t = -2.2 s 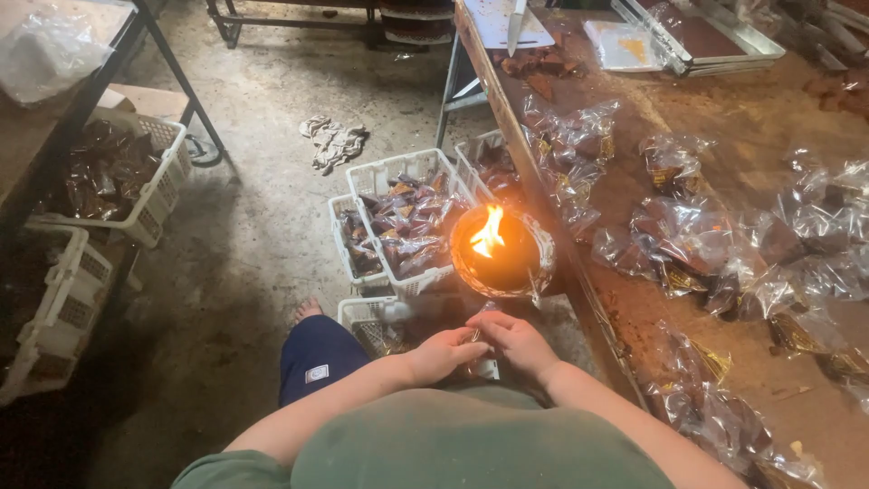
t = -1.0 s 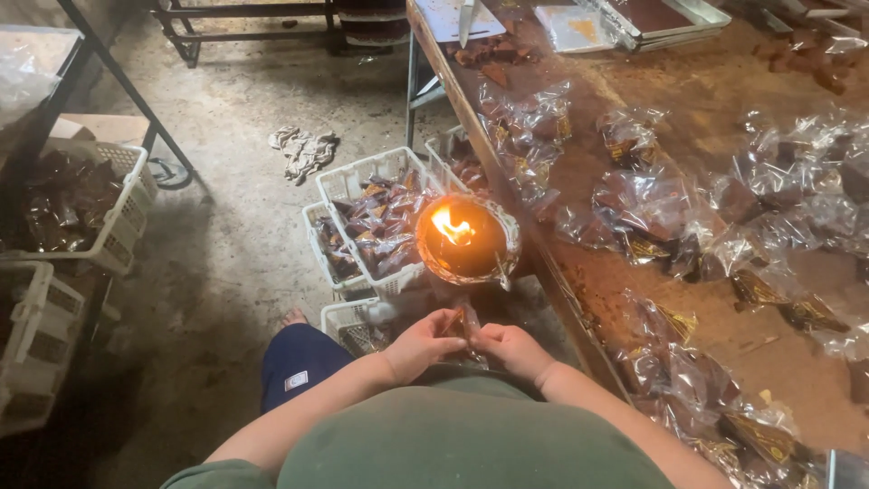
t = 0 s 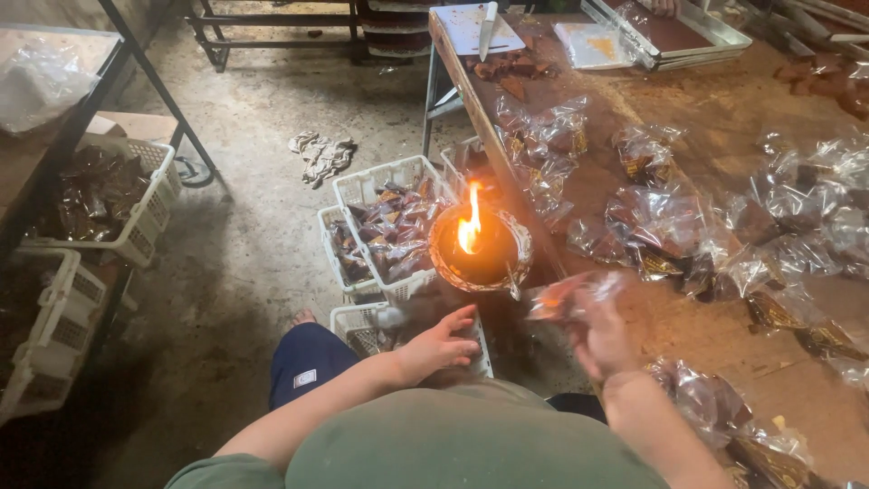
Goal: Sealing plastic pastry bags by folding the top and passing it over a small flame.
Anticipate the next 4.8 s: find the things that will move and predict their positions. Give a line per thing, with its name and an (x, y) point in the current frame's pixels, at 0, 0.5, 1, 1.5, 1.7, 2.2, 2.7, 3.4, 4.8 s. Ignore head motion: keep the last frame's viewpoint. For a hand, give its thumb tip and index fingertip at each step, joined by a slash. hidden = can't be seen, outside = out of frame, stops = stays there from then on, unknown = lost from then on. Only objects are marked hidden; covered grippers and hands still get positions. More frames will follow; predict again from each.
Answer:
clear plastic pastry bag: (570, 299) (474, 329) (463, 343) (458, 329) (455, 330) (479, 296) (447, 315) hidden hidden
clear plastic pastry bag: hidden hidden hidden hidden hidden hidden hidden (660, 385) (500, 346)
left hand: (478, 347)/(471, 308) (465, 349)/(464, 320) (457, 332)/(455, 328) (464, 358)/(465, 344) (471, 350)/(468, 333) (433, 310)/(436, 293) (449, 322)/(457, 327) (449, 334)/(443, 321) (495, 352)/(487, 337)
right hand: (578, 281)/(562, 290) (485, 332)/(488, 331) (484, 338)/(486, 336) (486, 295)/(480, 285) (461, 320)/(455, 319) (478, 273)/(481, 281) (454, 306)/(457, 315) (662, 371)/(667, 342) (510, 333)/(505, 315)

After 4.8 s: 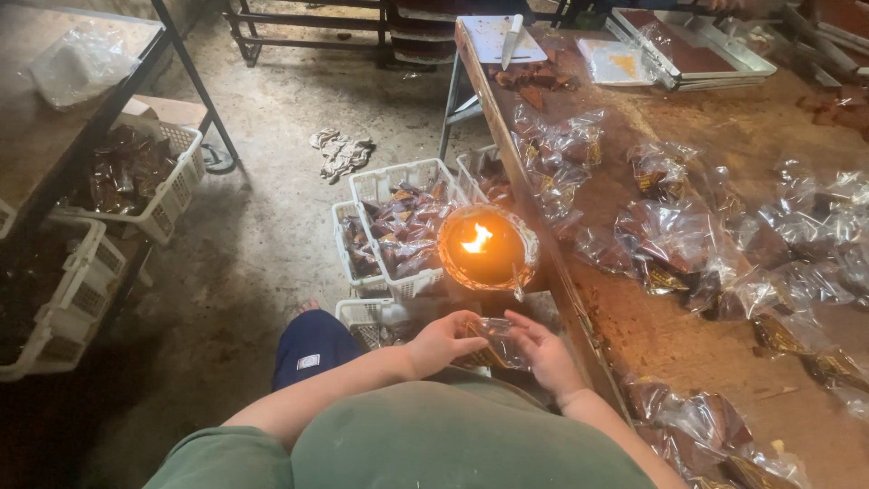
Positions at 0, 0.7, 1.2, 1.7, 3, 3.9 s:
clear plastic pastry bag: (497, 344) (478, 339) (471, 336) (486, 285) hidden hidden
clear plastic pastry bag: hidden hidden hidden hidden (640, 381) (487, 336)
left hand: (491, 348)/(485, 333) (477, 362)/(482, 358) (450, 305)/(459, 286) (438, 306)/(447, 299) (455, 342)/(453, 340) (474, 350)/(473, 329)
right hand: (508, 332)/(505, 314) (482, 333)/(481, 304) (466, 330)/(465, 332) (483, 265)/(488, 275) (630, 392)/(629, 361) (493, 343)/(530, 286)

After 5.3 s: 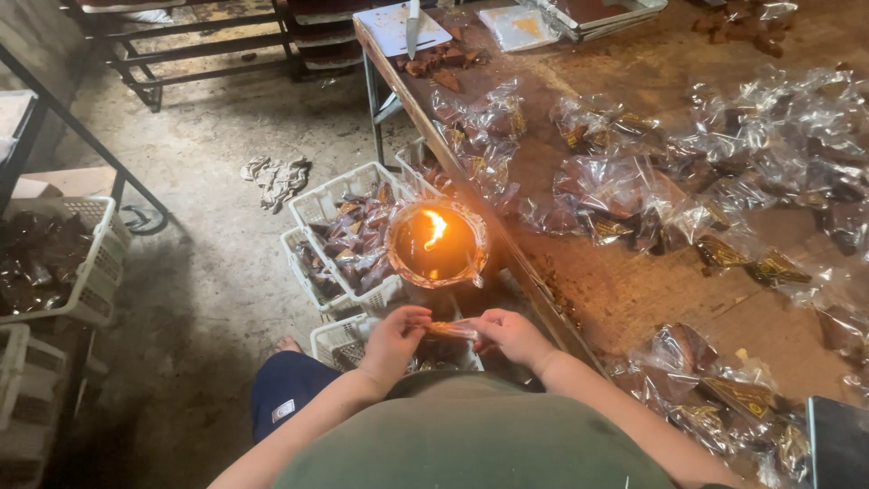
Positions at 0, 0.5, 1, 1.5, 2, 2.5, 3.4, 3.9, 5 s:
clear plastic pastry bag: (449, 333) (439, 340) (438, 299) (432, 303) (436, 337) (438, 341) hidden hidden hidden
clear plastic pastry bag: hidden hidden hidden hidden hidden hidden (637, 317) (588, 290) (446, 338)
left hand: (420, 332)/(428, 312) (454, 369)/(442, 359) (402, 312)/(397, 287) (422, 333)/(431, 346) (420, 321)/(428, 328) (430, 343)/(434, 314) (427, 337)/(433, 325) (425, 341)/(426, 328) (437, 332)/(449, 315)
right hand: (470, 322)/(474, 336) (443, 331)/(436, 333) (436, 296)/(439, 301) (434, 279)/(431, 287) (448, 310)/(449, 318) (453, 307)/(459, 313) (643, 309)/(657, 292) (581, 291)/(603, 273) (460, 331)/(460, 337)

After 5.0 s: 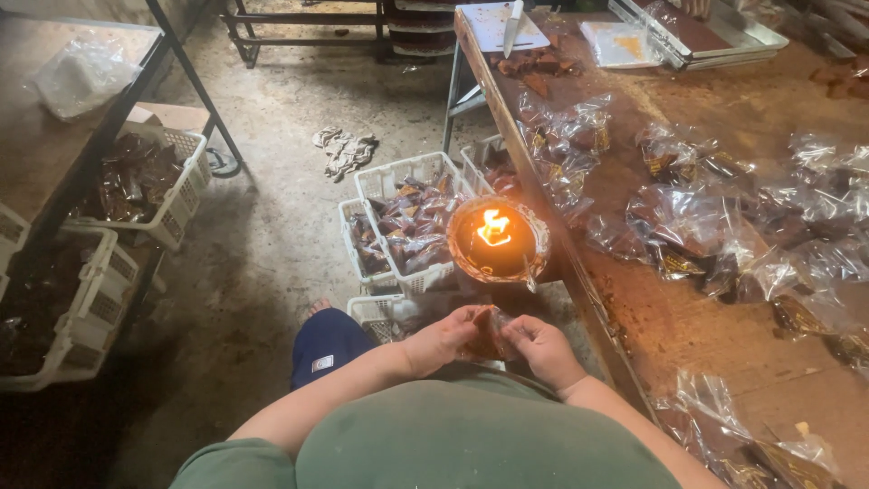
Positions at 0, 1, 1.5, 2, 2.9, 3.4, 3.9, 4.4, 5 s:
clear plastic pastry bag: (489, 334) (477, 337) (473, 328) (474, 345) (469, 299) (476, 328) (483, 329) (447, 328) hidden
left hand: (485, 325)/(497, 312) (468, 327)/(470, 313) (478, 358)/(472, 338) (471, 320)/(488, 316) (461, 313)/(457, 315) (478, 330)/(471, 324) (479, 331)/(476, 307) (442, 315)/(433, 318) (393, 321)/(390, 318)
right hand: (503, 331)/(501, 336) (514, 313)/(513, 330) (520, 300)/(515, 289) (471, 344)/(471, 347) (477, 282)/(474, 288) (494, 331)/(491, 319) (508, 335)/(511, 301) (596, 319)/(628, 276) (593, 331)/(606, 294)

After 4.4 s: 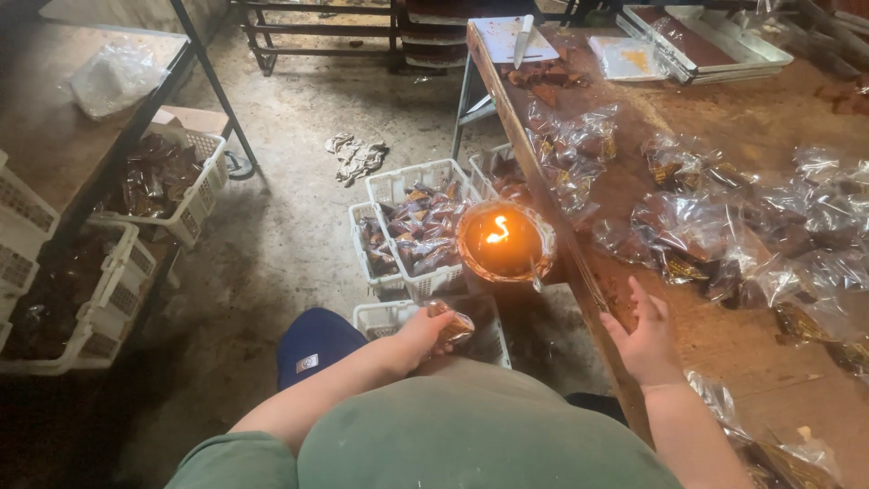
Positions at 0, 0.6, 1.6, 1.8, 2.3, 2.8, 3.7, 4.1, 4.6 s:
left hand: (452, 313)/(443, 317) (404, 318)/(400, 316) (355, 355)/(363, 354) (333, 355)/(339, 353) (332, 372)/(335, 371) (338, 378)/(341, 368) (334, 388)/(340, 373) (337, 386)/(343, 371) (338, 380)/(343, 367)
right hand: (604, 320)/(636, 280) (600, 334)/(614, 298) (603, 335)/(613, 304) stops

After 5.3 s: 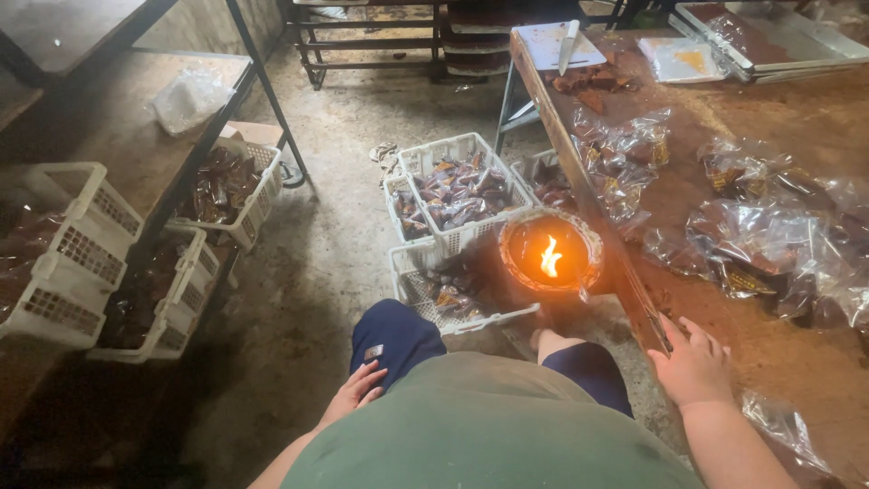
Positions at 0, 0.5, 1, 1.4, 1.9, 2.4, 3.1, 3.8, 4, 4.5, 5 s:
clear plastic pastry bag: hidden hidden hidden hidden hidden hidden (722, 293) (724, 274) (570, 305) (549, 338) (540, 327)
bunch of bagged pastries: (737, 247) (737, 247) (737, 247) (737, 247) (757, 246) (704, 266) (771, 311) stops
left hand: (382, 389)/(387, 372) (379, 390)/(384, 375) (385, 380)/(389, 371) (401, 355)/(388, 336) (418, 347)/(397, 328) (417, 345)/(397, 328) (413, 344)/(396, 327) (462, 362)/(464, 359) (521, 319)/(517, 299) (543, 320)/(540, 327) (543, 354)/(531, 336)
right hand: (652, 347)/(664, 317) (651, 347)/(662, 315) (652, 348)/(662, 319) (652, 351)/(663, 321) (794, 246)/(858, 236) (697, 279)/(714, 263) (729, 306)/(712, 309) (734, 265)/(751, 251) (568, 338)/(564, 297) (572, 308)/(567, 298) (576, 288)/(574, 289)

